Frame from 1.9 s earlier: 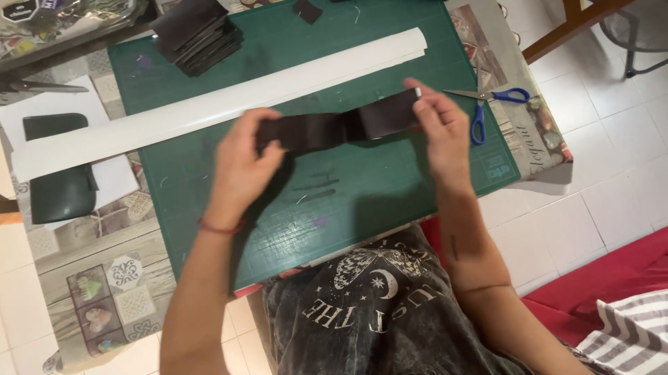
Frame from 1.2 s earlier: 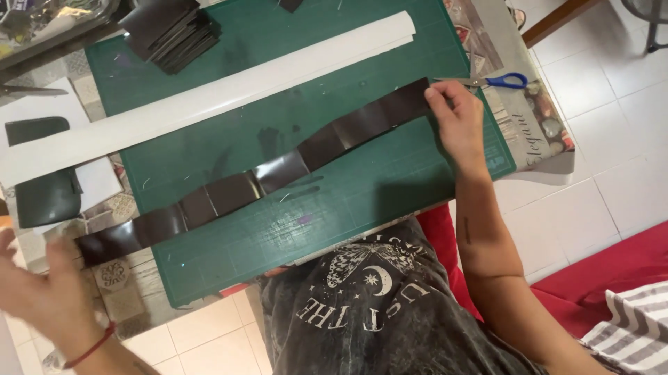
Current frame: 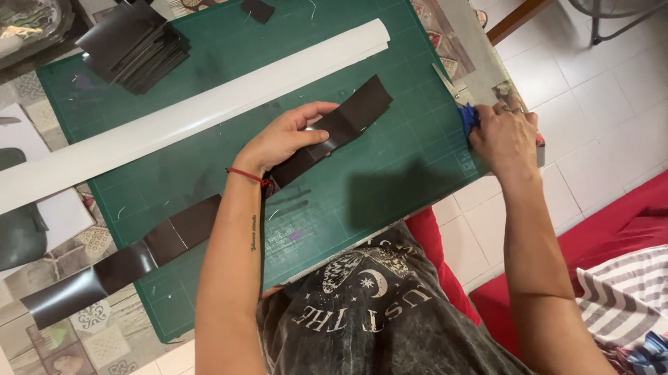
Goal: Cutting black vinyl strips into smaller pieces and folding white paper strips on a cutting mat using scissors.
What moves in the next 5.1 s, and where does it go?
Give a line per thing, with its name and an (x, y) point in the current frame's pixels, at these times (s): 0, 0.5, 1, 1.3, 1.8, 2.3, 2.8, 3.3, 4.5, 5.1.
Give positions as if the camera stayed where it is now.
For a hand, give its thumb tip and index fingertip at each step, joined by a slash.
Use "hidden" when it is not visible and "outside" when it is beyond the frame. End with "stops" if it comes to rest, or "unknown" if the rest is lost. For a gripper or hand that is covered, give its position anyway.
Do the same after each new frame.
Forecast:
long black vinyl strip: (209, 215) (207, 216) (208, 215) (207, 214) (207, 215) (208, 215) (207, 216) (206, 216) (191, 225) (208, 215)
blue-handled scissors: (460, 104) (456, 147) (374, 157) (369, 154) (370, 155) (370, 154) (371, 155) (371, 156) (372, 157) (375, 90)
left hand: (326, 135)/(337, 108) (327, 131)/(334, 103) (326, 129)/(337, 100) (325, 131)/(337, 100) (330, 130)/(342, 97) (331, 131)/(342, 98) (332, 130)/(343, 97) (332, 133)/(345, 101) (329, 135)/(345, 98) (335, 137)/(341, 95)
right hand: (472, 132)/(478, 113) (458, 162)/(455, 140) (381, 188)/(380, 173) (377, 180)/(373, 172) (379, 180)/(374, 174) (378, 178)/(375, 173) (377, 180)/(374, 175) (377, 182)/(376, 176) (374, 184)/(375, 178) (354, 115)/(370, 88)

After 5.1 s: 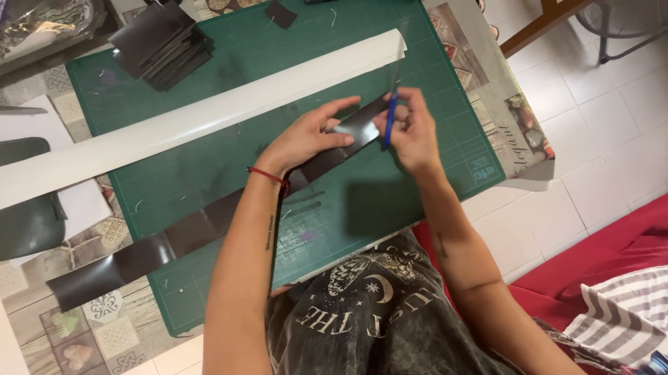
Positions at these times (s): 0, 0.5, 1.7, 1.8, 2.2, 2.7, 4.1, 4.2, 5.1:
long black vinyl strip: (224, 213) (228, 207) (226, 210) (226, 210) (223, 211) (215, 214) (290, 179) stops
blue-handled scissors: (394, 98) (422, 168) (382, 167) (382, 167) (384, 168) (386, 169) (437, 105) (428, 142) (386, 160)
left hand: (352, 142)/(359, 101) (345, 139)/(353, 115) (348, 140)/(363, 110) (348, 139)/(363, 110) (349, 143)/(365, 112) (347, 144)/(360, 110) (351, 146)/(358, 132) (352, 144)/(358, 131) (348, 132)/(354, 135)
right hand: (371, 121)/(388, 96) (421, 200)/(423, 183) (385, 193)/(382, 188) (386, 194)/(383, 188) (385, 195)/(384, 188) (386, 196)/(385, 190) (414, 130)/(428, 113) (417, 170)/(422, 154) (388, 186)/(386, 183)

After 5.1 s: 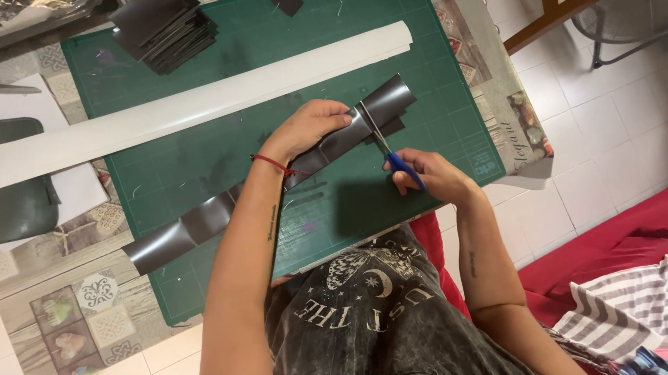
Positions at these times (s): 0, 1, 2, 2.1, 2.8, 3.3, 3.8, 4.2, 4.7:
long black vinyl strip: (294, 170) (295, 170) (241, 198) (295, 172) (310, 152) (315, 159) (315, 159) (314, 162) (298, 173)
blue-handled scissors: (388, 151) (388, 155) (391, 101) (403, 92) (419, 161) (396, 152) stops
left hand: (351, 121)/(357, 125) (353, 120)/(358, 125) (360, 127)/(364, 126) (363, 136)/(367, 124) (354, 114)/(352, 92) (358, 125)/(365, 108) (357, 126)/(365, 111) (357, 130)/(367, 118) (358, 129)/(368, 118)
right hand: (390, 177)/(387, 174) (386, 183)/(389, 178) (371, 130)/(382, 104) (376, 118)/(391, 94) (411, 191)/(414, 179) (393, 183)/(395, 173) (392, 183)/(395, 176) (388, 183)/(393, 177) (386, 176)/(393, 176)

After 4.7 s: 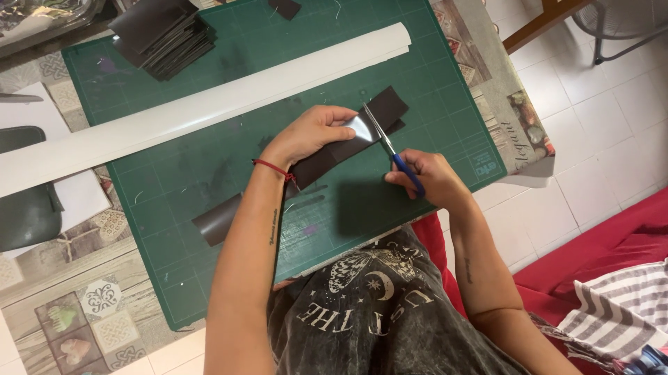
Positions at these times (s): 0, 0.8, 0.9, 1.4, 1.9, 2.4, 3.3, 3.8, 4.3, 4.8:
long black vinyl strip: (299, 176) (323, 158) (322, 157) (324, 160) (326, 159) (326, 158) (311, 172) (323, 170) (350, 150) (346, 120)
blue-handled scissors: (394, 154) (443, 86) (436, 113) (398, 169) (390, 161) (392, 162) (392, 164) (393, 119) (443, 98) (412, 161)
left hand: (358, 132)/(368, 119) (356, 138)/(367, 122) (353, 136)/(364, 118) (360, 136)/(368, 113) (363, 138)/(373, 110) (362, 139)/(372, 110) (358, 137)/(366, 94) (364, 145)/(374, 99) (358, 139)/(362, 129) (353, 107)/(358, 115)
right hand: (387, 178)/(394, 177) (409, 110)/(426, 91) (409, 141)/(422, 120) (392, 199)/(396, 188) (387, 188)/(389, 185) (386, 191)/(390, 187) (387, 190)/(391, 188) (375, 148)/(384, 121) (412, 122)/(427, 105) (402, 190)/(407, 177)

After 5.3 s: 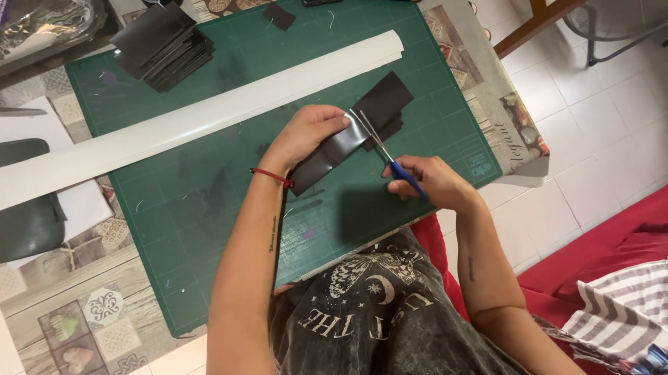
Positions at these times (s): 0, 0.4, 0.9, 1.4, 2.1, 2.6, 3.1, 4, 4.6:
long black vinyl strip: (350, 135) (349, 136) (349, 138) (349, 139) (333, 162) (347, 153) (374, 136) (369, 117) (370, 117)
blue-handled scissors: (390, 159) (389, 157) (389, 158) (390, 161) (388, 155) (399, 112) (449, 102) (394, 171) (386, 157)
left hand: (347, 121)/(351, 131) (349, 125)/(353, 130) (348, 124)/(353, 130) (348, 124)/(354, 130) (355, 129)/(361, 132) (362, 140)/(367, 135) (358, 141)/(365, 136) (350, 121)/(357, 117) (352, 124)/(360, 121)
right hand: (384, 191)/(386, 181) (385, 185)/(390, 183) (383, 185)/(391, 186) (383, 187)/(391, 189) (380, 182)/(387, 181) (373, 138)/(382, 117) (415, 120)/(428, 105) (385, 199)/(391, 192) (379, 185)/(386, 185)

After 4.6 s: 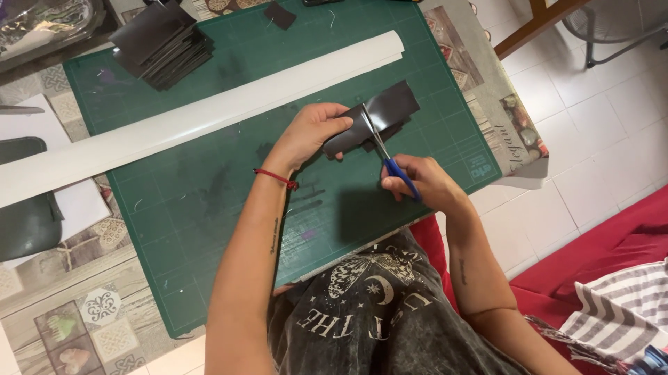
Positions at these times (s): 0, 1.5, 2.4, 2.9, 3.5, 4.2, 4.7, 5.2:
long black vinyl strip: (371, 118) (344, 131) hidden hidden hidden hidden hidden hidden
blue-handled scissors: (387, 157) (406, 146) (437, 125) (447, 150) (370, 130) (422, 77) (420, 78) (414, 80)
small bunch of black vinyl pieces: (387, 132) (387, 132) (470, 96) (449, 96) (433, 113) (444, 95) (404, 101) outside
left hand: (353, 124)/(361, 121) (346, 122)/(351, 119) (382, 121)/(372, 115) (358, 125)/(353, 118) (364, 137)/(360, 129) (356, 132)/(359, 125) (340, 135)/(337, 123) (153, 28)/(150, 8)
right hand: (379, 186)/(387, 185) (391, 169)/(393, 167) (419, 140)/(418, 135) (404, 155)/(437, 124) (357, 163)/(357, 104) (393, 97)/(406, 73) (392, 99)/(404, 77) (392, 101)/(399, 85)

